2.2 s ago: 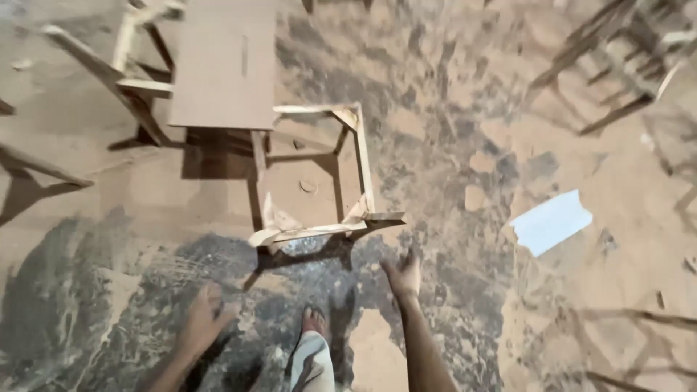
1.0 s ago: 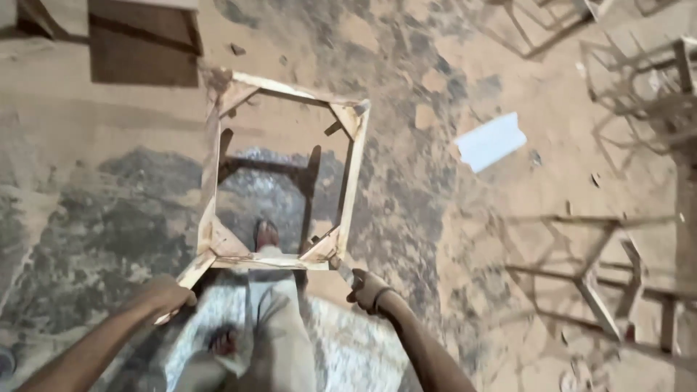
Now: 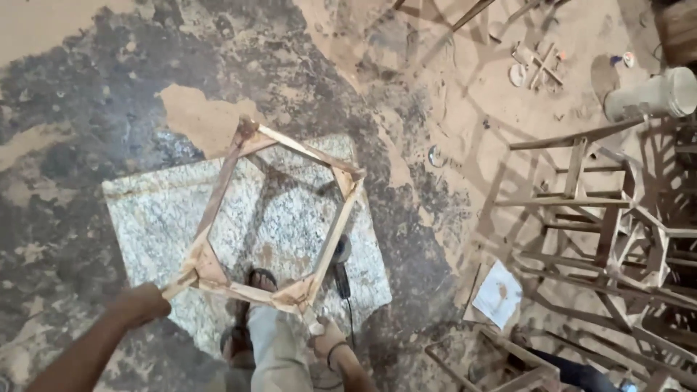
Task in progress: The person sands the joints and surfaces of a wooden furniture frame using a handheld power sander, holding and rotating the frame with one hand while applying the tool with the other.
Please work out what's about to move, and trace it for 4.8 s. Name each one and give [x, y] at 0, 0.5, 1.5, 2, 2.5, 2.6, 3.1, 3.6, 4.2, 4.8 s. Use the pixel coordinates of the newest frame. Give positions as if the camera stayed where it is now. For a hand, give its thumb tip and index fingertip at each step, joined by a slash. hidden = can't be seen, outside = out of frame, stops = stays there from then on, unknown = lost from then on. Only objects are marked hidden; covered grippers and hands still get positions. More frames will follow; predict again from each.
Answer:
wooden chair frame: [274, 221] [266, 229] [259, 203] [259, 203] [259, 203] [259, 203] [253, 210] stops
red and black corded disc sander: [341, 265] [341, 265] [366, 252] [407, 281] [360, 325] [346, 334] [344, 242] [368, 193] [356, 211] [382, 207]
left hand: [167, 303]/[158, 302] [133, 267]/[133, 273] [313, 290]/[301, 289] [328, 299]/[319, 290] [318, 307]/[304, 292] [309, 309]/[294, 293] [249, 328]/[241, 332] [251, 333]/[245, 334] [244, 325]/[239, 330] [241, 328]/[236, 328]
right hand: [308, 341]/[316, 315] [263, 365]/[261, 365] [360, 282]/[364, 276] [418, 294]/[393, 296] [427, 298]/[392, 296] [396, 297]/[382, 298] [350, 262]/[363, 231] [372, 216]/[383, 188] [361, 244]/[366, 209] [383, 232]/[398, 212]

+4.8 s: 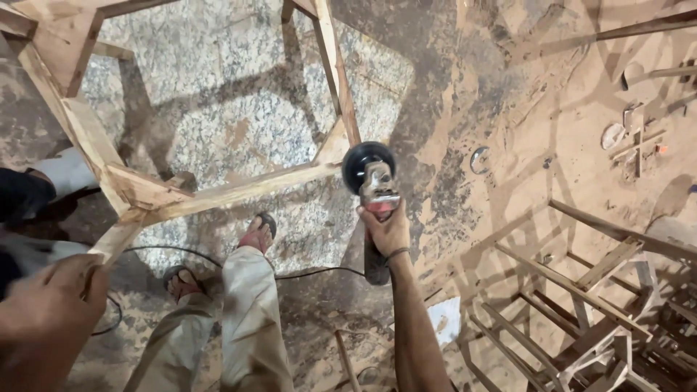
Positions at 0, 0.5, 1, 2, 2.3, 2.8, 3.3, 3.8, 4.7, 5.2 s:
wooden chair frame: [198, 100] [163, 83] [146, 48] [180, 67] [184, 74] [185, 70] [190, 95] [191, 67] [170, 35] [129, 33]
red and black corded disc sander: [377, 199] [356, 161] [324, 149] [321, 145] [284, 169] [331, 159] [319, 179] [330, 109] [351, 171] [186, 206]
left hand: [97, 270]/[89, 266] [75, 266]/[62, 275] [8, 225]/outside [56, 142]/[59, 144] [41, 139]/[49, 139] [80, 154]/[83, 151] [61, 141]/[67, 135] [60, 130]/[60, 132] [21, 219]/[8, 206] outside
right hand: [359, 213]/[390, 196] [348, 181]/[379, 147] [314, 169]/[343, 133] [306, 166]/[343, 130] [267, 194]/[301, 152] [314, 174]/[353, 146] [303, 200]/[341, 159] [311, 130]/[355, 91] [336, 188]/[368, 172] [172, 235]/[212, 184]

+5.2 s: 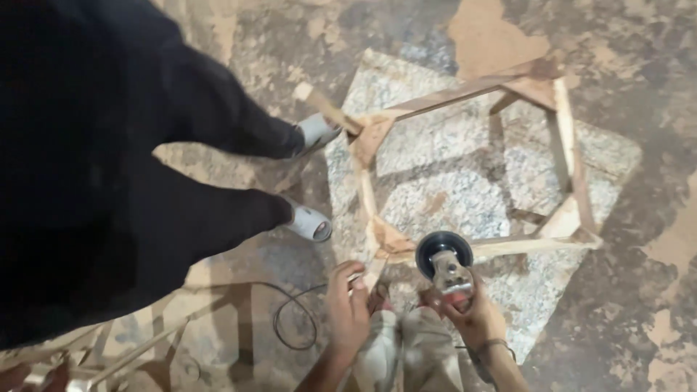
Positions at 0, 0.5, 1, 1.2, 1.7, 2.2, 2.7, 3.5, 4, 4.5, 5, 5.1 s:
wooden chair frame: [468, 169] [456, 166] [469, 158] [477, 157] [481, 156] [468, 139] [476, 142] [475, 150] [480, 147] stops
red and black corded disc sander: [453, 283] [394, 228] [401, 233] [397, 242] [414, 231] [431, 202] [429, 210] [383, 172] [414, 173] [433, 139] [432, 128] [425, 118]
left hand: [358, 283]/[359, 267] [354, 284]/[346, 266] [378, 303]/[362, 285] [380, 305]/[365, 287] [389, 307]/[374, 290] [393, 271]/[381, 257] [391, 275]/[382, 262] [386, 278]/[383, 263] [386, 277]/[384, 264] [389, 277]/[390, 263] [398, 281]/[394, 263] [396, 279]/[395, 262]
right hand: [442, 305]/[473, 269] [398, 253]/[399, 206] [421, 254]/[393, 210] [417, 261]/[384, 220] [440, 247]/[405, 210] [446, 220]/[427, 180] [444, 233]/[428, 188] [380, 194]/[390, 153] [406, 196]/[425, 151] [421, 159]/[442, 119] [424, 147]/[445, 108] [415, 141]/[431, 96]

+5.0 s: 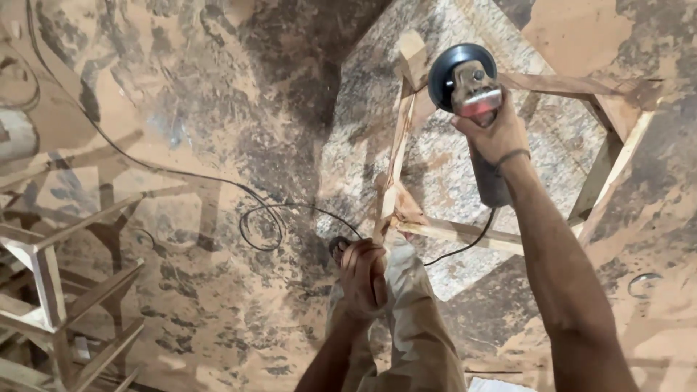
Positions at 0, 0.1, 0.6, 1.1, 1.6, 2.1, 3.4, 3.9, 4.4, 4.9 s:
wooden chair frame: [512, 161] [512, 157] [516, 153] [512, 150] [515, 160] [533, 150] [542, 122] [542, 125] [543, 133] [535, 142]
red and black corded disc sander: [476, 105] [477, 91] [481, 97] [472, 104] [476, 121] [485, 124] [494, 96] [485, 51] [487, 106] [488, 125]
left hand: [377, 268]/[379, 249] [375, 264]/[380, 247] [372, 262]/[377, 244] [373, 262]/[377, 253] [372, 278]/[380, 269] [378, 125]/[372, 94] outside outside outside outside
right hand: [457, 124]/[501, 86] [453, 114]/[497, 66] [462, 124]/[510, 72] [450, 124]/[499, 90] [450, 139]/[507, 108] [458, 141]/[513, 116] [481, 126]/[518, 71] [475, 86]/[505, 20] [472, 130]/[516, 82] [467, 146]/[512, 111]

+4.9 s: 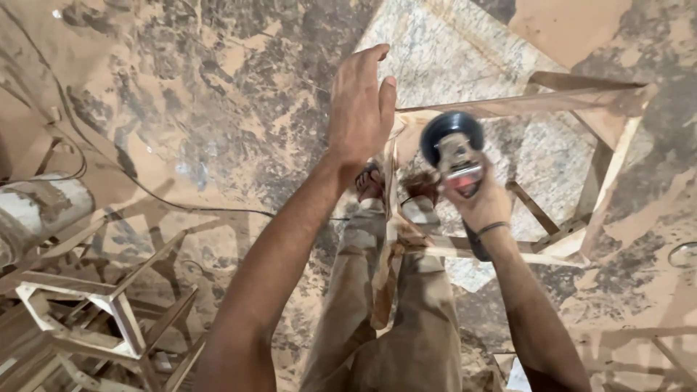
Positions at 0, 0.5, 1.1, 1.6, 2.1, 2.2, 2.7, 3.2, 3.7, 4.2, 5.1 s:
wooden chair frame: [506, 179] [503, 177] [501, 174] [498, 173] [496, 170] [493, 175] [490, 178] [484, 181] [477, 183] [433, 212] [475, 192]
red and black corded disc sander: [461, 169] [449, 162] [458, 160] [465, 159] [430, 178] [417, 198] [413, 189] [387, 184] [382, 191] [401, 183] [437, 257]
left hand: [389, 78]/[381, 48] [391, 77]/[382, 45] [393, 70]/[385, 39] [389, 72]/[383, 42] [391, 68]/[385, 37] [393, 67]/[385, 38] [391, 71]/[383, 40] [387, 66]/[374, 34] [380, 69]/[364, 34] [349, 160]/[333, 125] [355, 301]/[360, 286]
right hand: [444, 191]/[481, 153] [437, 188]/[471, 142] [443, 185]/[478, 142] [447, 179]/[488, 141] [418, 201]/[449, 160] [408, 220]/[436, 175] [415, 217]/[425, 165] [385, 211]/[398, 162] [369, 209]/[395, 166] [391, 205]/[410, 154] [439, 278]/[447, 232]

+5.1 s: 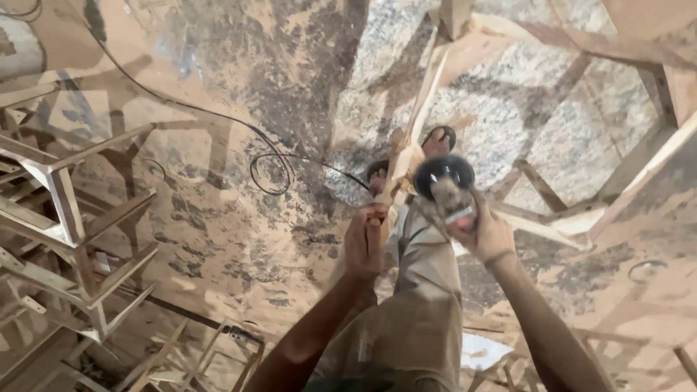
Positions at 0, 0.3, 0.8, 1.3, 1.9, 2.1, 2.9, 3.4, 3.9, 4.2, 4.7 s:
wooden chair frame: [544, 131] [544, 133] [529, 158] [534, 162] [528, 165] [531, 160] [525, 161] [550, 171] [539, 160] [528, 151] [534, 151]
red and black corded disc sander: [454, 207] [440, 179] [420, 231] [417, 221] [424, 222] [427, 225] [442, 241] [512, 266] [442, 216] [442, 189] [450, 190]
left hand: [374, 219]/[380, 208] [376, 215]/[383, 204] [374, 198]/[384, 192] [372, 193]/[383, 182] [378, 195]/[389, 186] [377, 194]/[388, 184] [374, 194]/[386, 185] [373, 203]/[384, 194] stops
right hand: [449, 228]/[473, 185] [438, 204]/[460, 155] [402, 249]/[441, 221] [400, 240]/[438, 211] [405, 239]/[447, 217] [408, 241]/[450, 220] [421, 243]/[459, 233] [492, 264]/[528, 271] [422, 233]/[466, 213] [422, 211]/[465, 178] [434, 210]/[474, 176]

